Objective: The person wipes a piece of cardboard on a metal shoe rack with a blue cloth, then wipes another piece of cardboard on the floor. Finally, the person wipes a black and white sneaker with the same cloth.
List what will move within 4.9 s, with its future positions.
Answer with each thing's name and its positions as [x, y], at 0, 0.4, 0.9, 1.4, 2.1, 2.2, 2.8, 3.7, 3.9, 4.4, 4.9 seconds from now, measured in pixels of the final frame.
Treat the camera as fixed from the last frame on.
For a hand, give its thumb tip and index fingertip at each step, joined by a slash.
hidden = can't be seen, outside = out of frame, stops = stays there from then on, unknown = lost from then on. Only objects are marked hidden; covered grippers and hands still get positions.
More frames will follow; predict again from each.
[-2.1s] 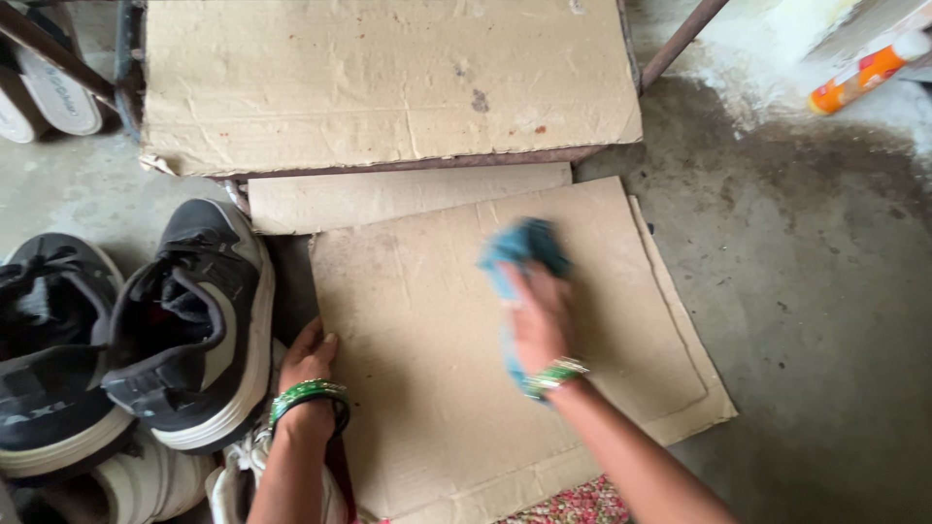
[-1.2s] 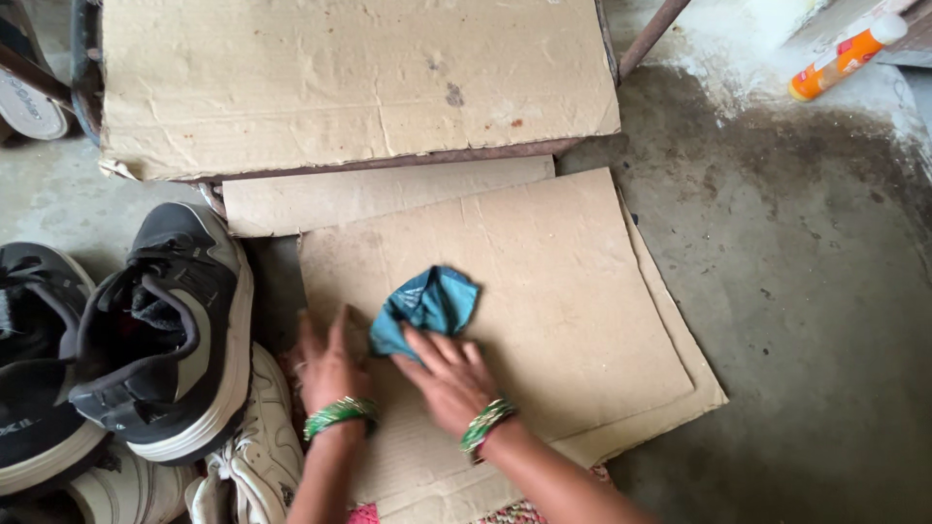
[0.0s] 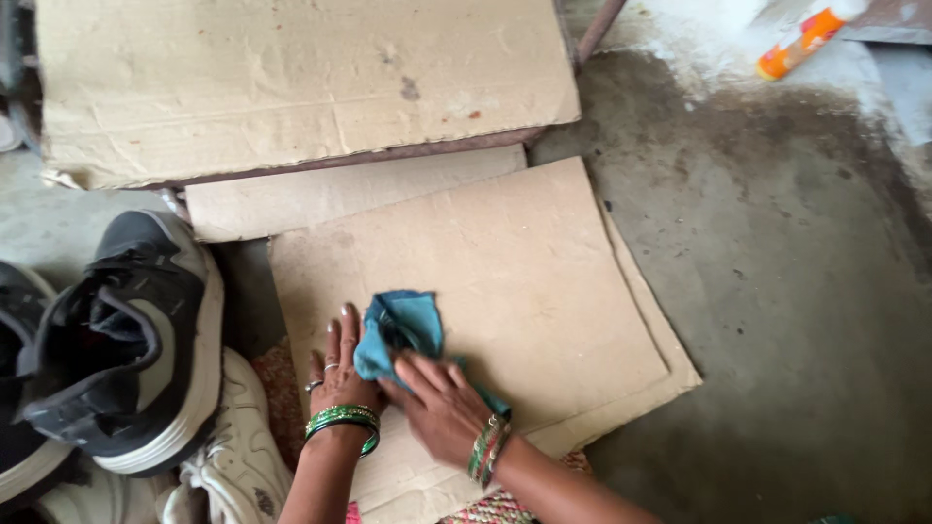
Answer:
blue cloth: [399, 330] [608, 220] [548, 195] [452, 245] [497, 351] [496, 358] [551, 348] [532, 209] [511, 236] [483, 241] [605, 220]
cardboard sheet with rust spots: [463, 313] [458, 320] [462, 327] [471, 328] [466, 328] [466, 326] [494, 365] [492, 398] [465, 375] [501, 350] [497, 342]
left hand: [399, 383]/[368, 304] [413, 395]/[369, 307] [411, 395]/[361, 306] [398, 369]/[349, 283] [468, 476]/[453, 382] [471, 474]/[453, 384] [480, 454]/[492, 402] [416, 249]/[426, 233] [398, 238]/[403, 233] [393, 384]/[358, 298] [392, 391]/[350, 295]
right hand: [427, 391]/[412, 359] [584, 260]/[592, 217] [546, 249]/[541, 211] [477, 294]/[464, 271] [505, 466]/[486, 402] [506, 462]/[483, 413] [576, 436]/[549, 394] [534, 279]/[524, 248] [501, 294]/[496, 264] [468, 287]/[453, 256] [590, 259]/[588, 228]

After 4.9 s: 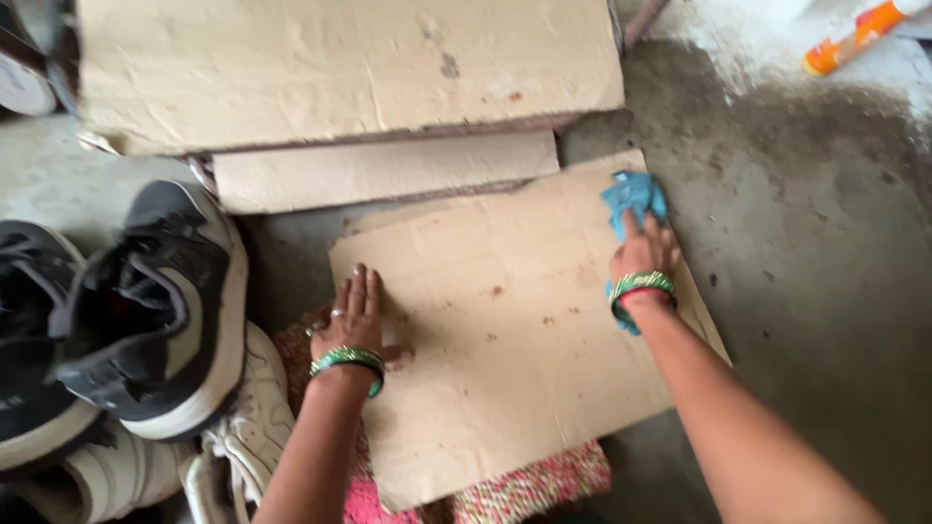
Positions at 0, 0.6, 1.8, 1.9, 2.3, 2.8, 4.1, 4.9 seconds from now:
blue cloth: [633, 204] [663, 260] [644, 277] [649, 260] [548, 231] [430, 271] [574, 289] [802, 354]
left hand: [408, 366]/[370, 269] [408, 363]/[375, 274] [397, 345]/[409, 282] [400, 349]/[410, 282] [450, 382]/[412, 286] [448, 384]/[408, 291] [490, 393]/[478, 310] [559, 437]/[560, 372]
right hand: [615, 243]/[615, 211] [627, 308]/[632, 265] [622, 332]/[623, 288] [611, 310]/[615, 265] [558, 294]/[550, 266] [472, 318]/[449, 299] [598, 335]/[592, 313] [617, 443]/[578, 394]

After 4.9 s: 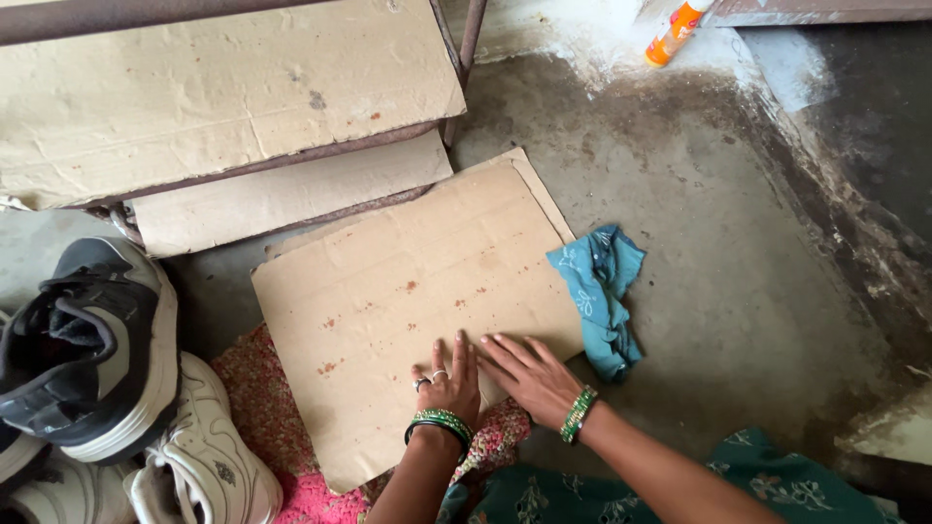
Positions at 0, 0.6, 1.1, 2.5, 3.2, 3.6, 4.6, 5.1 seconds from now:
cardboard sheet with rust spots: [422, 313] [429, 311] [381, 277] [311, 83] hidden hidden outside outside
left hand: [475, 400]/[469, 344] [467, 372]/[465, 328] [408, 292]/[415, 273] outside/[170, 459] unknown
right hand: [521, 394]/[480, 357] [538, 359]/[507, 338] [535, 259]/[523, 239] unknown

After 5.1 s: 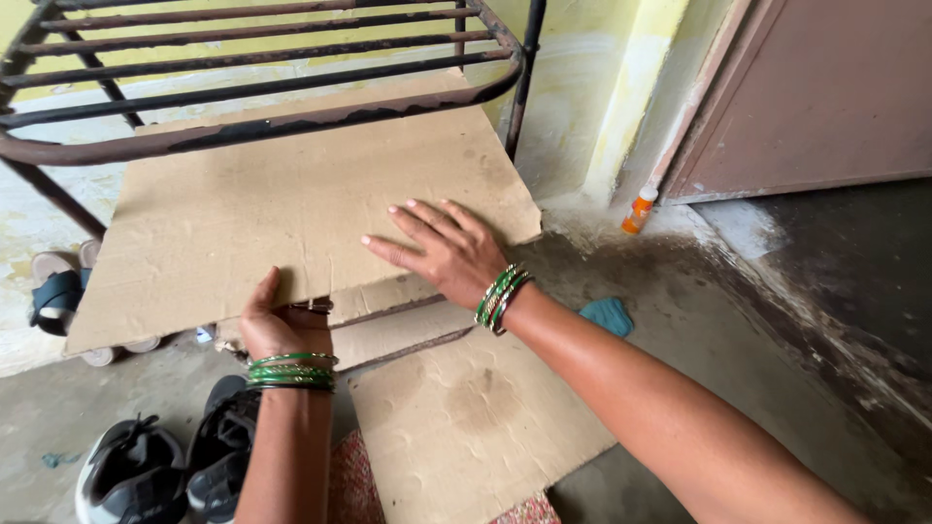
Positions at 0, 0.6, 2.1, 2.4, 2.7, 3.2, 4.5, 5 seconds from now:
blue cloth: [606, 317] [606, 317] [606, 317] [571, 325] [584, 327] [426, 411] [415, 381] [465, 349]
cardboard sheet with rust spots: [306, 211] [310, 177] [315, 196] stops
cardboard sheet with round stain: [473, 415] [473, 415] [473, 415] [473, 415] [489, 419] [494, 416] [504, 422] [500, 423]
left hand: [270, 272]/[277, 278] [250, 241]/[272, 248] [369, 297]/[344, 256] [447, 419]/[431, 382] [413, 457]/[390, 421] [379, 467]/[361, 447] [386, 464]/[359, 416] [372, 453]/[379, 400]
right hand: [419, 239]/[365, 237] [421, 200]/[369, 193] [434, 278]/[427, 234] [538, 372]/[544, 328] [570, 352]/[575, 333] [422, 473]/[421, 451] [410, 406]/[393, 396] [461, 364]/[453, 343]

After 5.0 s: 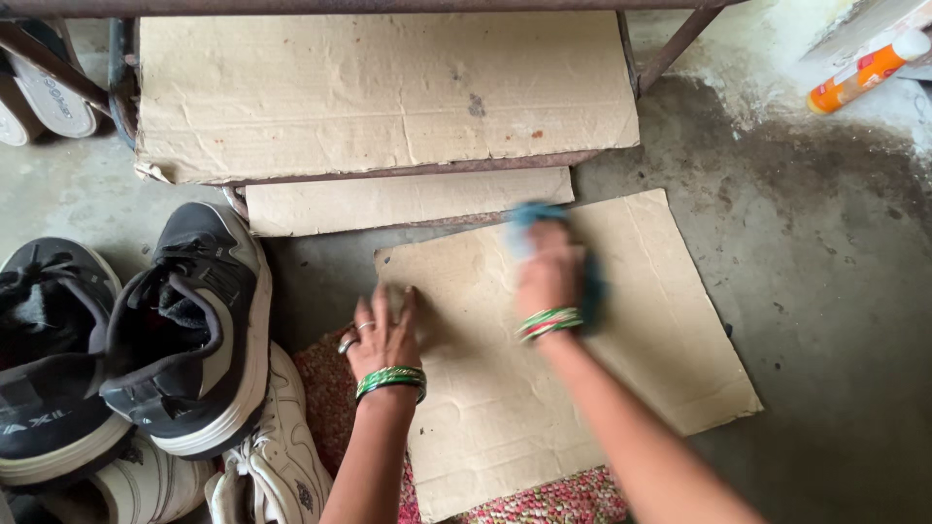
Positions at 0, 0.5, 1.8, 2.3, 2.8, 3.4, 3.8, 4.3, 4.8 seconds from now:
blue cloth: [553, 247] [559, 258] [671, 233] [532, 304] [513, 319] [573, 288] [576, 396] [560, 413] [565, 389]
cardboard sheet with round stain: [561, 346] [566, 346] [547, 351] [570, 344] [586, 348] [567, 346] [573, 349] [569, 344] [573, 337]
left hand: [388, 354]/[405, 287] [400, 337]/[408, 290] [494, 373]/[473, 292] [490, 382]/[470, 296] [413, 355]/[442, 297] [407, 361]/[431, 303] [418, 364]/[435, 307] [452, 394]/[431, 317] [514, 464]/[486, 350]
right hand: [530, 263]/[524, 231] [519, 279]/[500, 247] [656, 251]/[649, 226] [525, 347]/[517, 321] [525, 358]/[518, 326] [571, 343]/[568, 316] [569, 441]/[563, 458] [569, 466]/[551, 471] [564, 430]/[526, 406]

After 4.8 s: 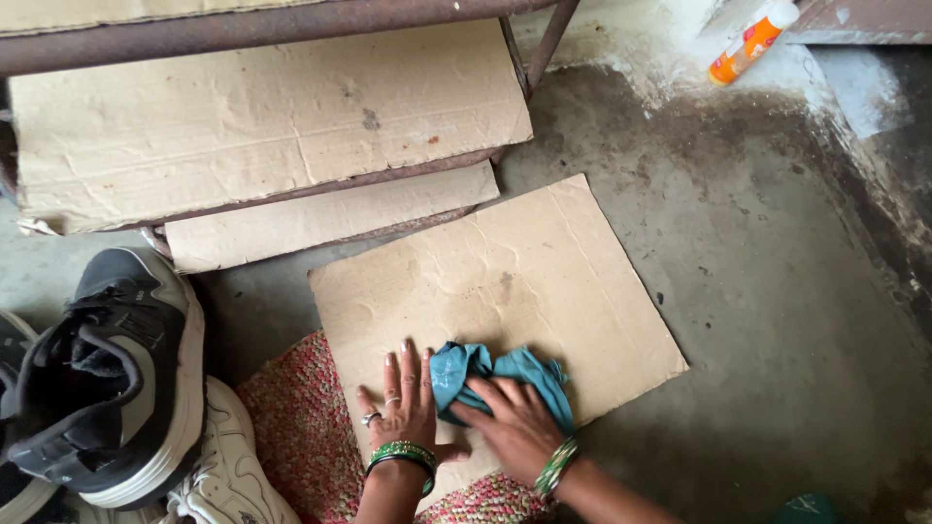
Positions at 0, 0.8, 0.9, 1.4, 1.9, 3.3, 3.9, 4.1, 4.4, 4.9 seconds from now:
blue cloth: [498, 378] [627, 316] [662, 304] [623, 312] [529, 383] [342, 332] [457, 246] [345, 316] [506, 231] [372, 325]
cardboard sheet with round stain: [492, 327] [486, 336] [486, 332] [482, 331] [490, 335] [471, 351] [464, 364] [477, 357] [469, 357] [479, 356]
left hand: [459, 457]/[424, 351] [467, 463]/[426, 346] [467, 465]/[427, 347] [460, 461]/[427, 355] [439, 452]/[467, 404] [342, 395]/[314, 354] [351, 403]/[308, 329] [354, 407]/[319, 338] [351, 410]/[314, 328] [360, 407]/[319, 330]
right hand: [504, 418]/[466, 400] [609, 360]/[606, 332] [633, 341]/[636, 312] [614, 363]/[609, 333] [540, 446]/[525, 399] [343, 389]/[314, 357] [458, 269]/[454, 259] [360, 352]/[327, 335] [533, 244]/[529, 234] [410, 344]/[396, 331]

